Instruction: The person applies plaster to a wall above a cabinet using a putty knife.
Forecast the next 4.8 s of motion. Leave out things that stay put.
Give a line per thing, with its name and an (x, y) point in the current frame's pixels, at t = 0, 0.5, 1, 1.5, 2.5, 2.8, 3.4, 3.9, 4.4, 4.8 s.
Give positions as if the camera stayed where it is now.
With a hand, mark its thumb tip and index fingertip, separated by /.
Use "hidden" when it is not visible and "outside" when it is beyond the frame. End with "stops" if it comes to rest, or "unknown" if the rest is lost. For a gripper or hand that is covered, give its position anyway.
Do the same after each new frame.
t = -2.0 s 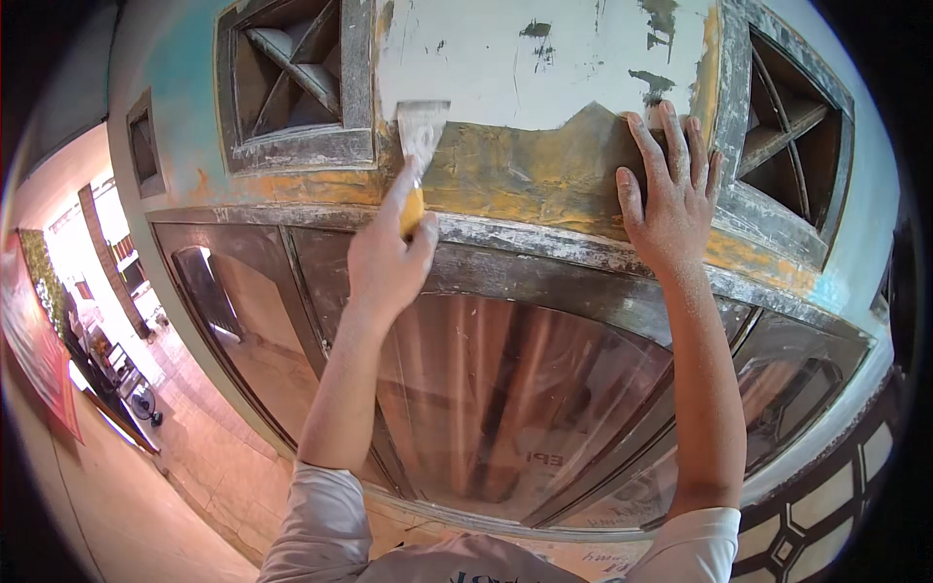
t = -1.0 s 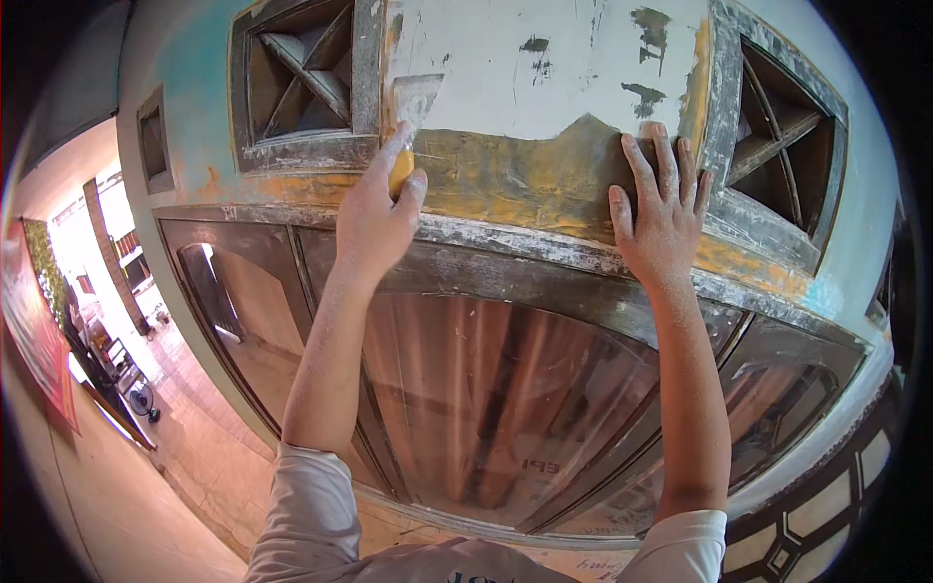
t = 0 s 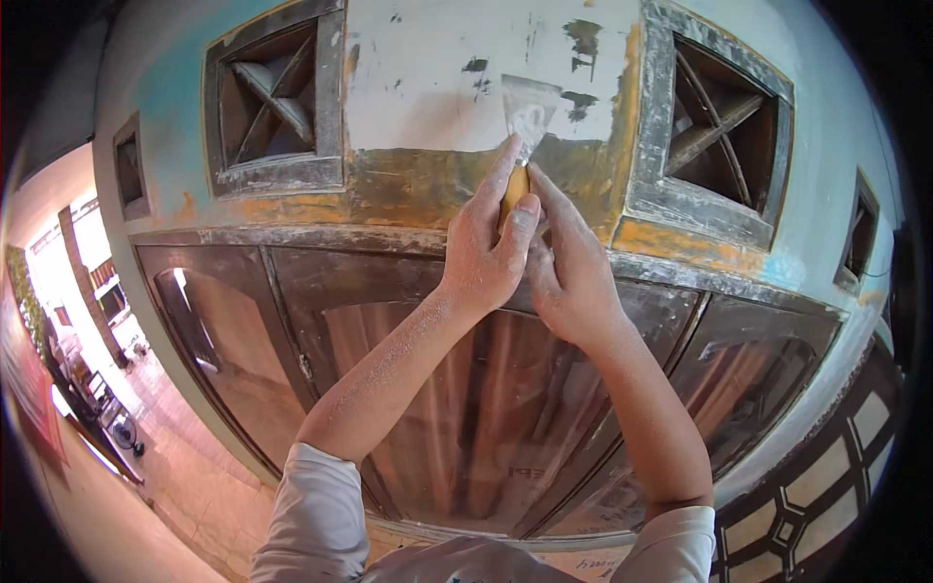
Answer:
putty knife with yellow handle: (523, 146) (563, 109) (590, 68) hidden hidden hidden hidden (580, 96) (599, 191) (637, 286)
left hand: (533, 201)/(505, 142) (560, 178)/(537, 97) (439, 110)/(431, 60) (434, 113)/(430, 62) unknown
right hand: (528, 241)/(540, 172) (578, 180)/(580, 125) (572, 111)/(594, 73) outside outside outside outside (572, 154)/(587, 114) (574, 247)/(598, 215) (608, 325)/(632, 304)

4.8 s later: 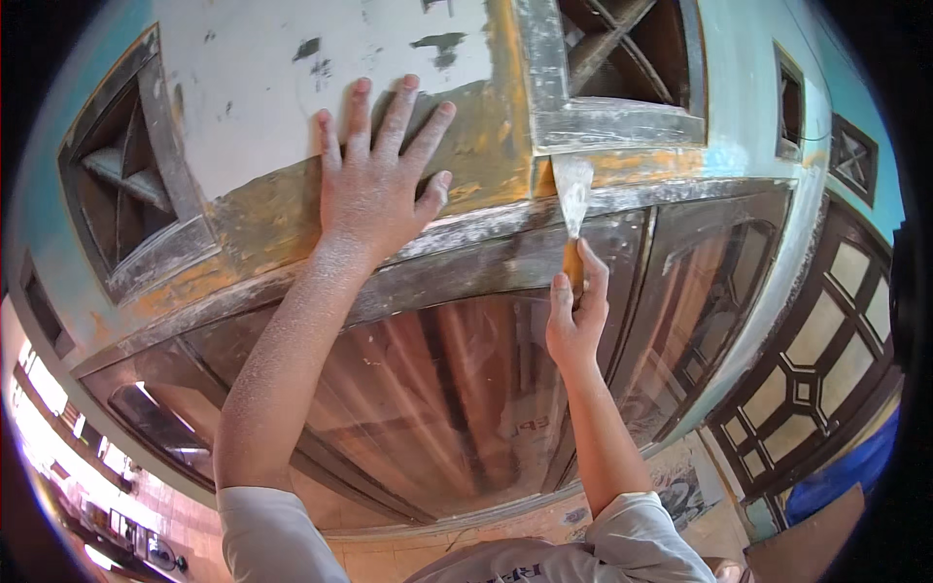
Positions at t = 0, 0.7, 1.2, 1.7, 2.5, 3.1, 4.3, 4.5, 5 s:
putty knife with yellow handle: (573, 226) (658, 219) (690, 217) (703, 211) (718, 185) (723, 176) (722, 173) (744, 167) (736, 167)
right hand: (555, 278)/(574, 247) (653, 258)/(665, 234) (685, 251)/(692, 232) (707, 239)/(709, 223) (719, 221)/(720, 190) (720, 201)/(722, 173) (729, 198)/(722, 176) (746, 189)/(741, 170) (734, 193)/(731, 172)

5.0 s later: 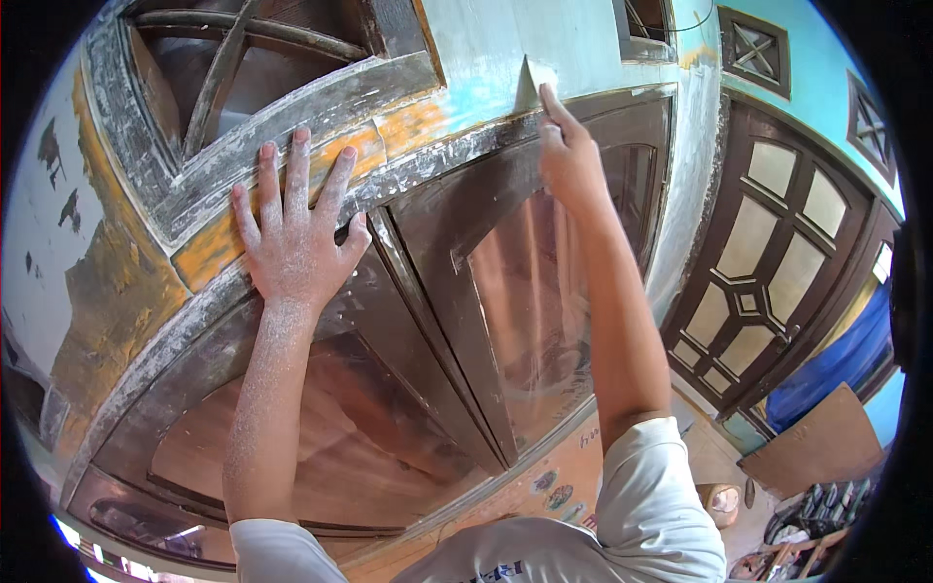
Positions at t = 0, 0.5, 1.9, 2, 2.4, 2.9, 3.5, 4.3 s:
putty knife with yellow handle: (545, 90) (456, 145) (373, 225) (365, 228) (369, 225) (440, 186) (484, 130) (549, 104)
left hand: (348, 214)/(349, 147) (264, 278)/(248, 219) unknown
right hand: (547, 127)/(542, 99) (472, 186)/(463, 146) (389, 273)/(376, 223) (385, 279)/(371, 227) (393, 273)/(379, 219) (455, 242)/(447, 188) (494, 177)/(485, 132) (556, 144)/(550, 108)

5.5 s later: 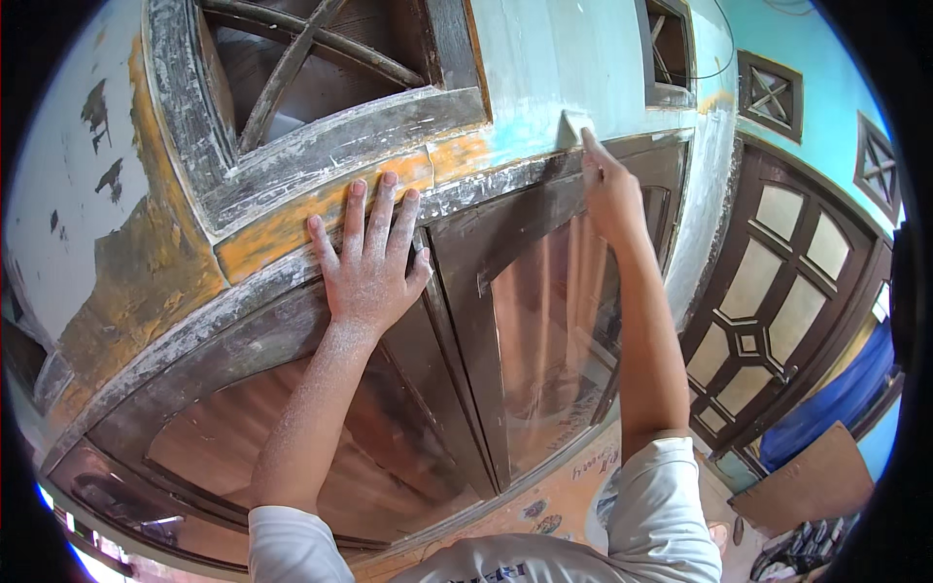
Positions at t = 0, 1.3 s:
putty knife with yellow handle: (585, 134) (335, 232)
left hand: (418, 251)/(411, 194) (219, 316)/(195, 256)
right hand: (586, 159)/(582, 134) (377, 261)/(335, 225)

